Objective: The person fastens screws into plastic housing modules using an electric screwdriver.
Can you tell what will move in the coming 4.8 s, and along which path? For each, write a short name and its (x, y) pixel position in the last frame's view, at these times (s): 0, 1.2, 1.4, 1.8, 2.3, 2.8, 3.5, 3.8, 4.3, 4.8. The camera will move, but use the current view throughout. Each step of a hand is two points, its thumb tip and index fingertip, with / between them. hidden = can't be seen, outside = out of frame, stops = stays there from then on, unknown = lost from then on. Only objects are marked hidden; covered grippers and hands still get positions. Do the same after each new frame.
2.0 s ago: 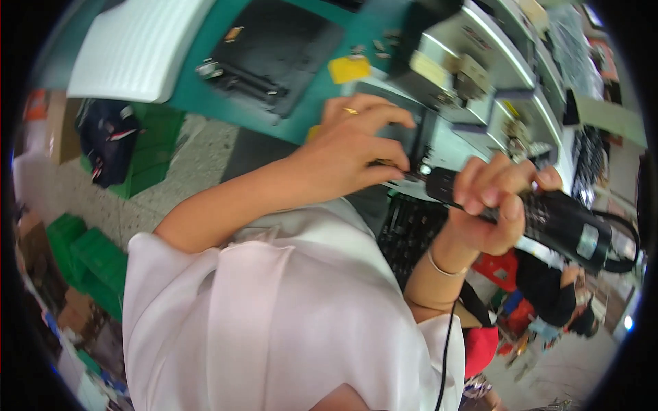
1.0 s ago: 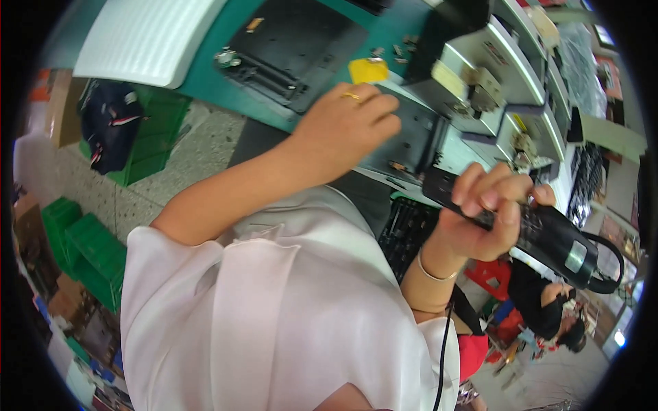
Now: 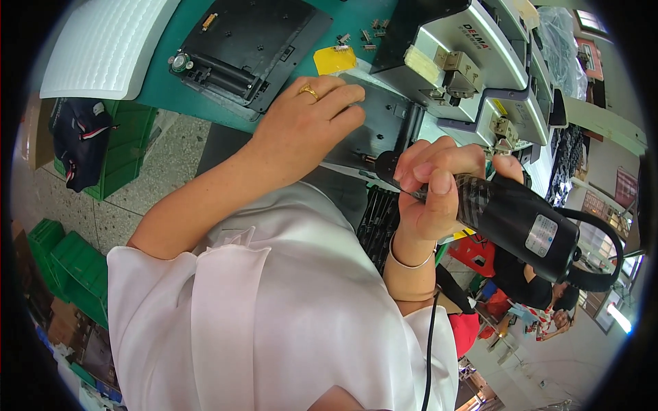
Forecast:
black electric screwdriver: (483, 206) (506, 253) (507, 243) (507, 245) (506, 229) (507, 218) (506, 205) (503, 197) (510, 207) (548, 212)
black plastic housing module: (364, 125) (380, 129) (375, 128) (338, 164) (252, 18) (222, 34) (258, 31) (271, 24) (261, 41) (261, 41)
left hand: (342, 125)/(351, 116) (401, 167)/(421, 137) (347, 173)/(378, 104) (329, 215)/(358, 139) (258, 59)/outside (167, 16)/(183, 14) (281, 79)/outside (294, 67)/outside unknown
right hand: (440, 174)/(494, 161) (511, 241)/(528, 233) (512, 230)/(530, 221) (514, 232)/(528, 224) (511, 212)/(527, 201) (509, 200)/(525, 191) (503, 188)/(520, 182) (501, 178)/(514, 172) (522, 198)/(532, 189) (554, 207)/(575, 194)

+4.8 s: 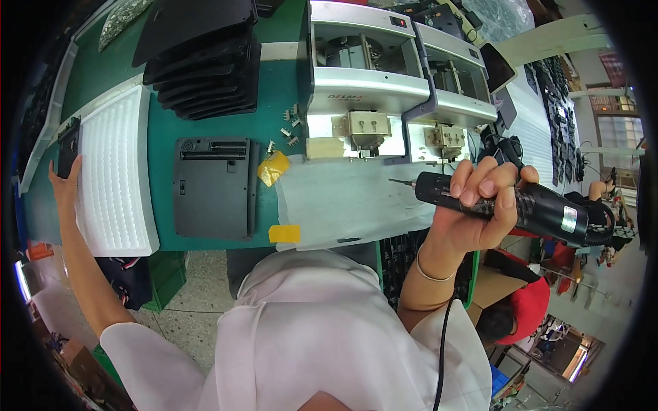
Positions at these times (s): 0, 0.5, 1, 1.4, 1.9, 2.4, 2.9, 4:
black electric screwdriver: (506, 203) (497, 175) (495, 171) (492, 174) (491, 171) (492, 142) (478, 209) (474, 217)
black plastic housing module: (68, 148) (95, 198) (333, 263) (333, 219) (328, 208) (328, 204) (325, 203) (322, 202)
left hand: (77, 157)/(52, 163) (117, 239)/(60, 206) (321, 311)/(308, 247) (331, 258)/(324, 201) (324, 249)/(321, 204) (326, 242)/(328, 213) (358, 235)/(374, 220) (351, 229)/(368, 218)
right hand: (509, 195)/(533, 164) (474, 145)/(508, 120) (453, 138)/(500, 113) (442, 142)/(497, 114) (435, 134)/(488, 105) (431, 129)/(466, 80) (453, 196)/(485, 161) (454, 204)/(487, 170)

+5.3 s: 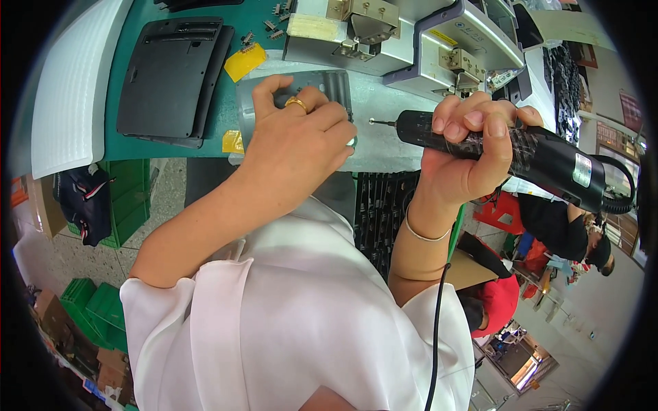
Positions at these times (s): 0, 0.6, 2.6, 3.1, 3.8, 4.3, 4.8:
black electric screwdriver: (506, 150) (504, 146) (549, 99) (536, 32) (498, 189) (482, 189) (473, 209)
left hand: (341, 152)/(345, 137) (340, 152)/(349, 144) (345, 158)/(352, 145) (344, 151)/(348, 145) (337, 139)/(347, 139) (335, 140)/(346, 139) (335, 151)/(348, 142)
right hand: (499, 123)/(530, 102) (496, 117)/(524, 100) (535, 38)/(569, 47) outside (467, 165)/(507, 137) (426, 155)/(484, 143) (441, 184)/(490, 169)

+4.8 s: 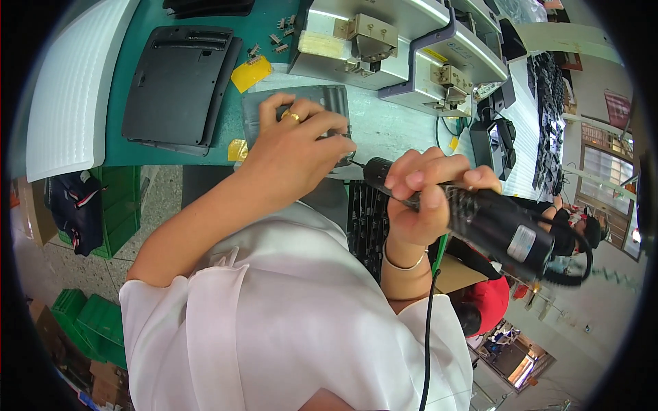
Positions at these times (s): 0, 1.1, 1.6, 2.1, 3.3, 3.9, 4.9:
black electric screwdriver: (465, 210) (497, 197) (493, 203) (455, 184) (418, 185) (494, 181) (485, 202)
left hand: (334, 161)/(346, 152) (342, 163)/(343, 153) (336, 169)/(342, 158) (299, 179)/(306, 159) (302, 177)/(304, 160) (302, 174)/(299, 157) (333, 174)/(330, 163)
right hand: (436, 189)/(478, 174) (508, 185)/(534, 160) (500, 191)/(531, 159) (417, 159)/(468, 133) (345, 152)/(409, 133) (480, 149)/(512, 149) (504, 190)/(527, 162)

